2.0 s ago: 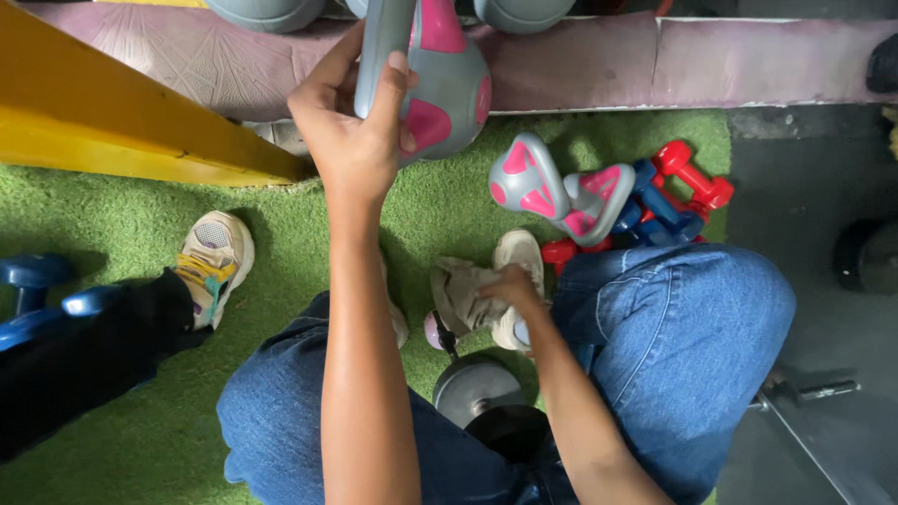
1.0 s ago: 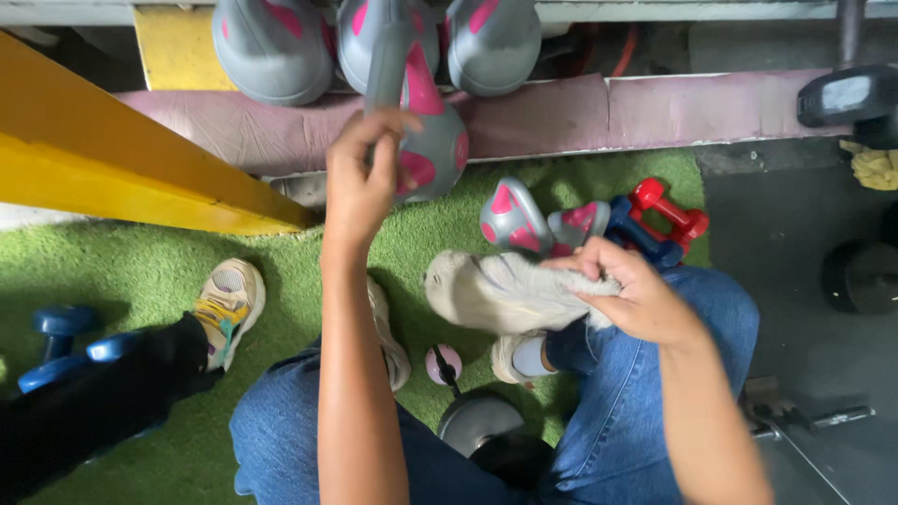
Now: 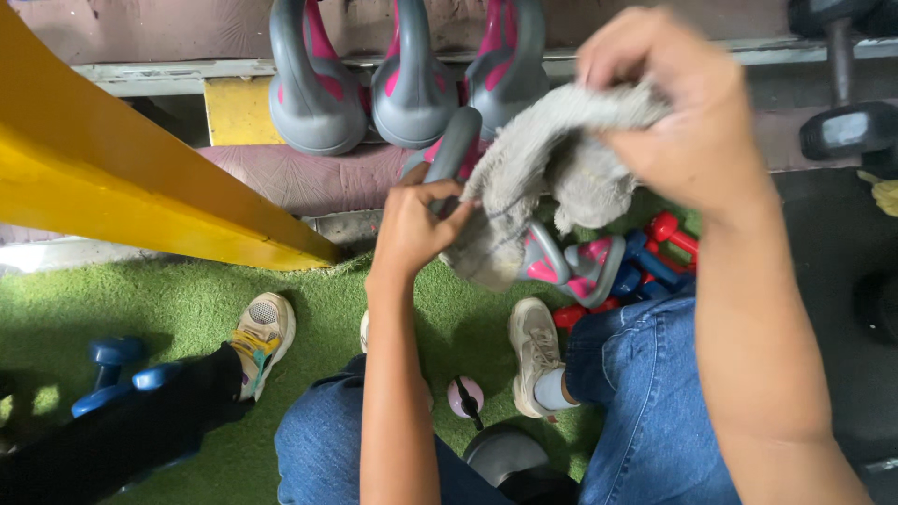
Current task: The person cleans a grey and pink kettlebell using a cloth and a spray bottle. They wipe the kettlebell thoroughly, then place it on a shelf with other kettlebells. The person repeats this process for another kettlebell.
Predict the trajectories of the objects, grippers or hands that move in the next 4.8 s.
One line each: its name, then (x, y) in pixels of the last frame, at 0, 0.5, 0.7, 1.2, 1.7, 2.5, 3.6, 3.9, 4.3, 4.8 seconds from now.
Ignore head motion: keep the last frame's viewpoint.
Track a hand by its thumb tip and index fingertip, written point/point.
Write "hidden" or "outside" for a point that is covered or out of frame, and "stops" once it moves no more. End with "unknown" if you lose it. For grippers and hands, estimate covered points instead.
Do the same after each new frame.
light grey cloth: (544, 171) (479, 219) (480, 216) (533, 236) (541, 259) (582, 186) (697, 144) (541, 199) (478, 215) (515, 268)
left hand: (476, 212)/(470, 212) (458, 210)/(453, 216) (458, 207)/(458, 218) (463, 196)/(471, 186) (454, 201)/(462, 182) (438, 218)/(439, 224) (444, 221)/(460, 205) (457, 214)/(474, 201) (460, 207)/(478, 188) (477, 229)/(470, 178)
right hand: (591, 116)/(600, 99) (487, 240)/(492, 239) (397, 298)/(459, 242) (548, 236)/(551, 233) (557, 256)/(556, 252) (695, 151)/(699, 153) (786, 100)/(788, 92) (617, 192)/(628, 185) (395, 268)/(444, 206) (565, 238)/(560, 212)

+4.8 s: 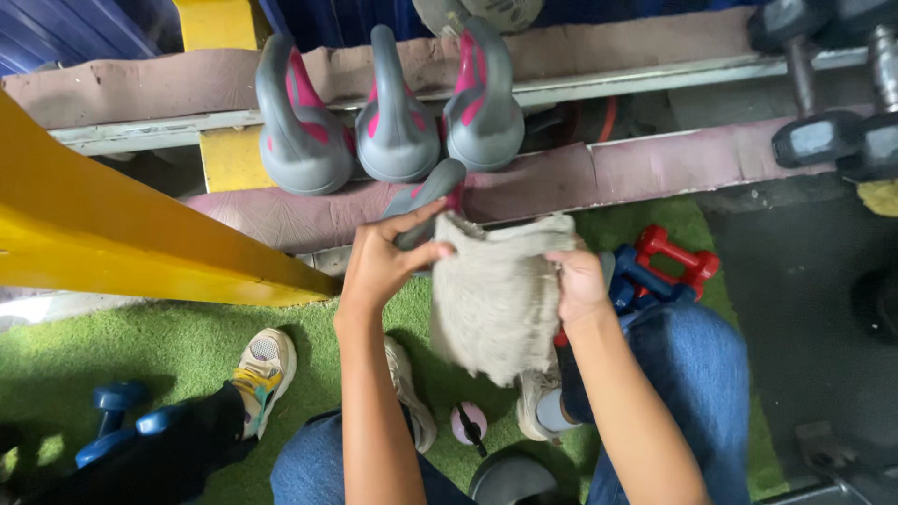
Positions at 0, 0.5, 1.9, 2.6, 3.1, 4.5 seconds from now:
grey and pink kettlebell: (427, 196) (411, 209) (432, 218) (427, 210) (428, 219) (420, 199)
light grey cloth: (498, 295) (489, 273) (503, 306) (474, 248) (513, 245) (461, 222)
left hand: (455, 261)/(446, 214) (452, 285)/(442, 218) (453, 291)/(441, 208) (453, 259)/(410, 181) (437, 234)/(416, 213) (409, 213)/(387, 204)
right hand: (545, 261)/(539, 237) (536, 227)/(524, 213) (524, 323)/(520, 273) (495, 251)/(501, 229) (500, 259)/(533, 246) (458, 243)/(459, 222)

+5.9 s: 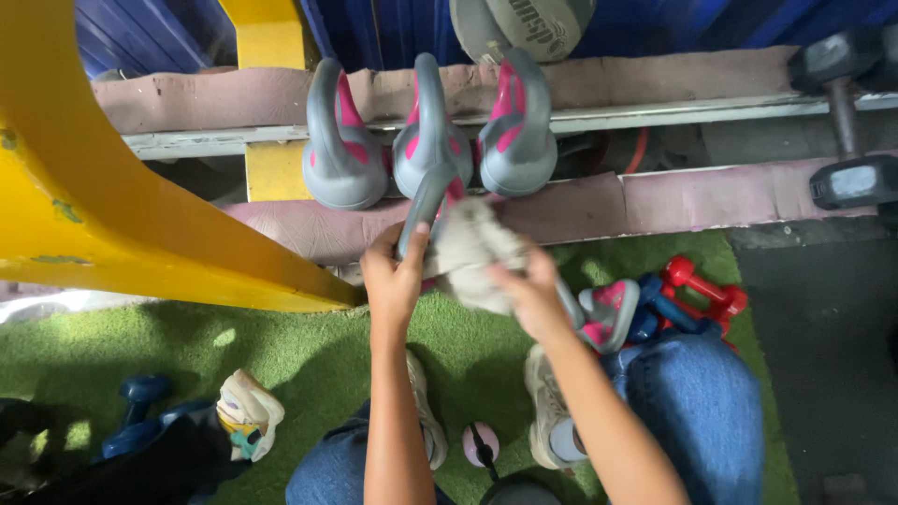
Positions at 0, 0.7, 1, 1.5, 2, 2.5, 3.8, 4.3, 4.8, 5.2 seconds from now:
grey and pink kettlebell: (432, 213) (435, 209) (462, 217) (463, 221) (474, 228) (478, 227) (479, 214) (504, 225) (474, 211) (485, 227)
light grey cloth: (477, 252) (471, 266) (421, 235) (414, 249) (425, 230) (419, 241) (653, 271) (640, 262) (507, 224) (458, 224)
left hand: (424, 235)/(423, 236) (424, 232)/(404, 208) (400, 237)/(364, 193) (336, 237)/(325, 220) (390, 237)/(362, 213) (410, 253)/(376, 235) (496, 215)/(463, 223) (525, 244)/(490, 236) (471, 238)/(440, 242) (492, 254)/(457, 247)
right hand: (483, 271)/(500, 245) (527, 235)/(475, 215) (423, 209)/(433, 208) (442, 232)/(419, 238) (440, 231)/(418, 233) (445, 192)/(424, 212) (594, 213)/(609, 196) (642, 262)/(690, 238) (459, 293)/(477, 242) (449, 297)/(450, 278)

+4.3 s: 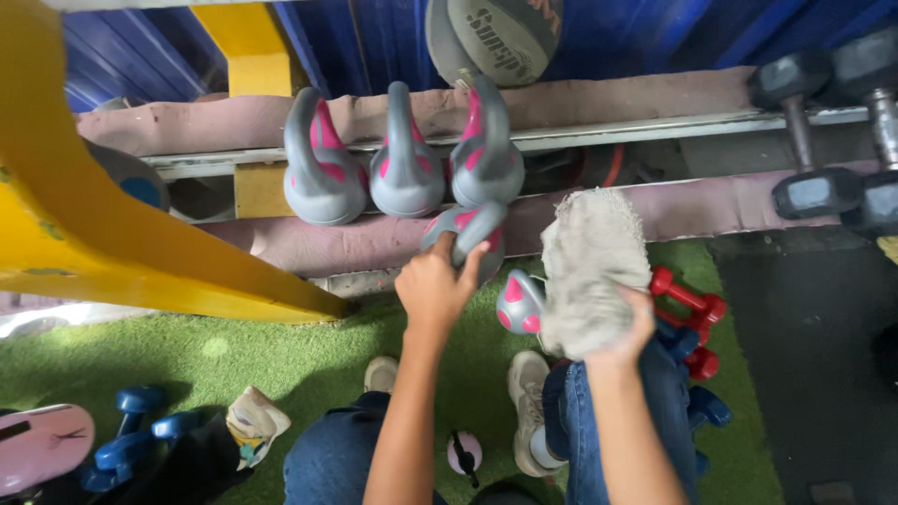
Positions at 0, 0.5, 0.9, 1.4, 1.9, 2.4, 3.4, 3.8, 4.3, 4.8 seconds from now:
grey and pink kettlebell: (467, 240) (442, 228) (450, 243) (452, 244) (450, 241) (451, 238) (458, 229) (455, 234) (446, 239) (444, 243)
light grey cloth: (592, 274) (477, 239) (431, 239) (491, 251) (435, 215) (430, 205) (471, 235) (444, 298) (444, 285) (468, 282)
left hand: (485, 258)/(455, 250) (437, 253)/(412, 256) (455, 267)/(426, 261) (448, 263)/(425, 262) (423, 280)/(421, 284) (420, 266)/(419, 287) (445, 246)/(431, 256) (429, 241)/(421, 225) (436, 250)/(407, 236) (432, 260)/(408, 266)
right hand: (593, 273)/(638, 250) (433, 304)/(448, 256) (424, 308)/(425, 291) (496, 235)/(505, 223) (427, 280)/(414, 267) (408, 255)/(410, 245) (432, 272)/(433, 260) (445, 317)/(446, 297) (428, 323)/(420, 316) (458, 289)/(495, 265)

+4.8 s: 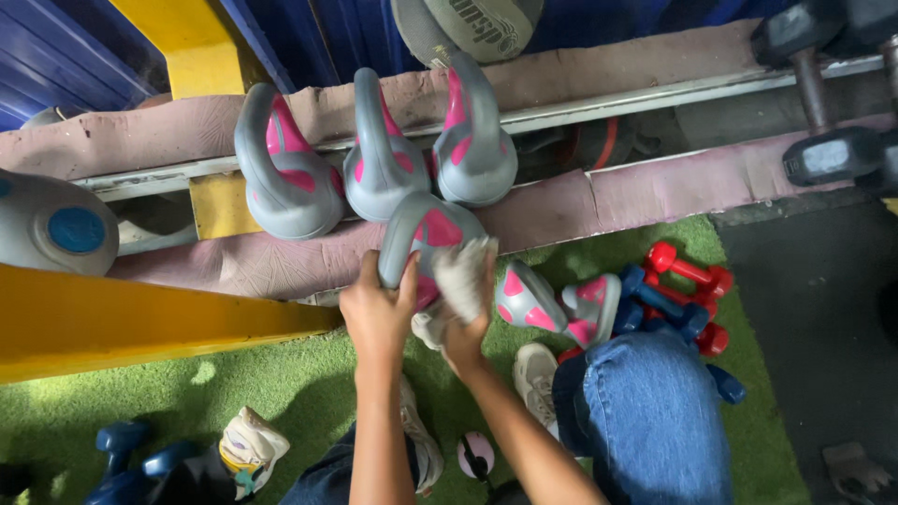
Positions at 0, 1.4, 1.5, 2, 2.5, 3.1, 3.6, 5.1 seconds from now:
light grey cloth: (460, 285) (461, 291) (441, 300) (475, 278) (484, 251) (454, 214) (453, 223) (457, 308)
left hand: (418, 266)/(391, 274) (423, 262)/(404, 261) (422, 258)/(401, 256) (404, 268)/(389, 277) (412, 268)/(392, 277) (433, 264)/(405, 265) (438, 273)/(401, 272) (419, 267)/(396, 279)
right hand: (450, 293)/(489, 263) (452, 314)/(440, 307) (426, 341)/(414, 329) (476, 287)/(498, 272) (498, 252)/(510, 242) (460, 199)/(462, 186) (470, 191)/(461, 183) (465, 307)/(472, 288)

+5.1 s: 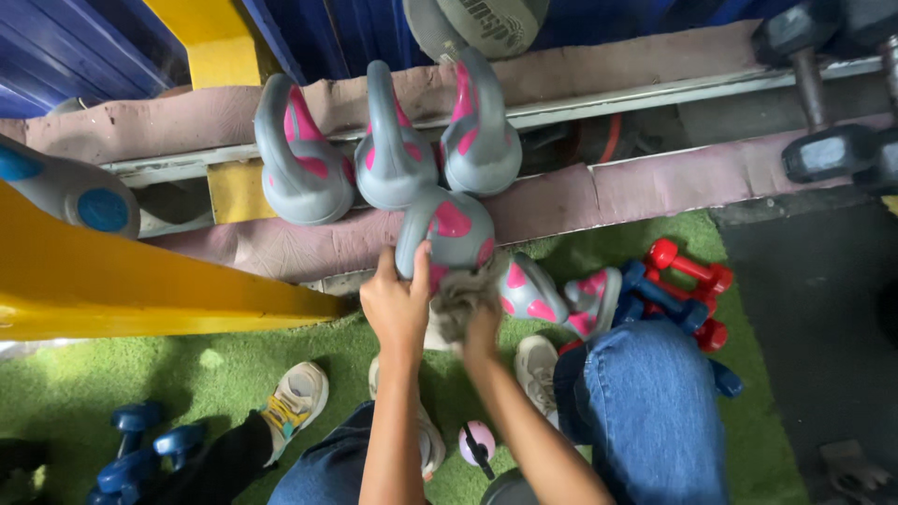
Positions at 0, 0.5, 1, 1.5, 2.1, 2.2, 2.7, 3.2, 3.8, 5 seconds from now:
grey and pink kettlebell: (446, 238) (427, 238) (417, 236) (426, 225) (431, 238) (433, 240) (427, 242) (439, 241) (444, 242) (450, 232)
light grey cloth: (463, 300) (472, 243) (462, 242) (451, 273) (505, 322) (554, 320) (501, 235) (501, 240) (463, 178) (456, 302)
left hand: (429, 256)/(407, 267) (417, 252)/(395, 260) (442, 266)/(401, 265) (418, 265)/(401, 251) (418, 257)/(394, 249) (423, 261)/(397, 253) (417, 257)/(385, 251) (422, 258)/(399, 253) (414, 249)/(417, 267) (434, 240)/(411, 220)
right hand: (471, 299)/(478, 282) (457, 288)/(471, 246) (458, 291)/(451, 250) (497, 330)/(487, 265) (492, 282)/(540, 280) (548, 285)/(592, 285) (494, 257)/(515, 237) (488, 206)/(517, 226) (469, 167)/(467, 203) (448, 281)/(436, 270)

